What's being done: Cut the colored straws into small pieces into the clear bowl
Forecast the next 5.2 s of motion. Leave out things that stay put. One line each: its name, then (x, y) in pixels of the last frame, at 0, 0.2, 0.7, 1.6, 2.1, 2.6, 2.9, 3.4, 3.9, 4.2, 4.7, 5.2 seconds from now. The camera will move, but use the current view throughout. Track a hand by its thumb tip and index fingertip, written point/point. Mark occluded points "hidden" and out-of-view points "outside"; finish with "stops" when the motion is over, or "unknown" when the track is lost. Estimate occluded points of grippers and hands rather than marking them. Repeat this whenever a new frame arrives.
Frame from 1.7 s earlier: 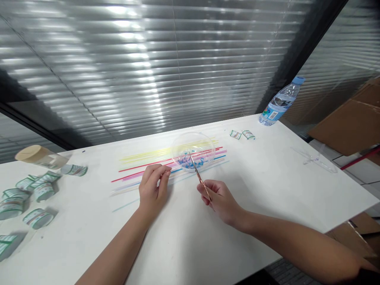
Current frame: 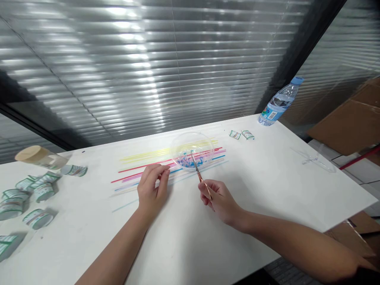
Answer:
pale pink straw: (172, 165) (172, 165) (172, 165) (172, 166) (171, 166) (175, 165) (178, 160) (178, 164) (180, 166) (181, 167) (180, 166) (176, 165)
left hand: (167, 172)/(170, 170) (167, 172)/(170, 170) (167, 172)/(171, 170) (166, 173)/(171, 169) (165, 172)/(170, 169) (169, 171)/(173, 167) (173, 168)/(177, 162) (173, 170)/(177, 167) (174, 172)/(178, 168) (173, 173)/(179, 169) (173, 172)/(180, 168) (173, 170)/(173, 163)

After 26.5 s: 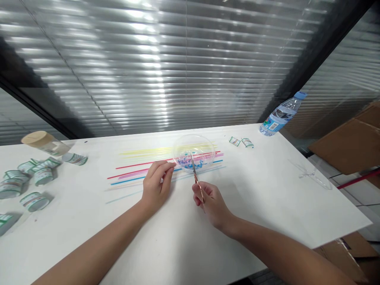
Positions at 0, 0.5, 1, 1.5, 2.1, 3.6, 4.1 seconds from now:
left hand: (170, 170)/(175, 166) (173, 172)/(178, 167) (172, 172)/(180, 168) (170, 169)/(169, 160) (167, 168)/(170, 166) stops

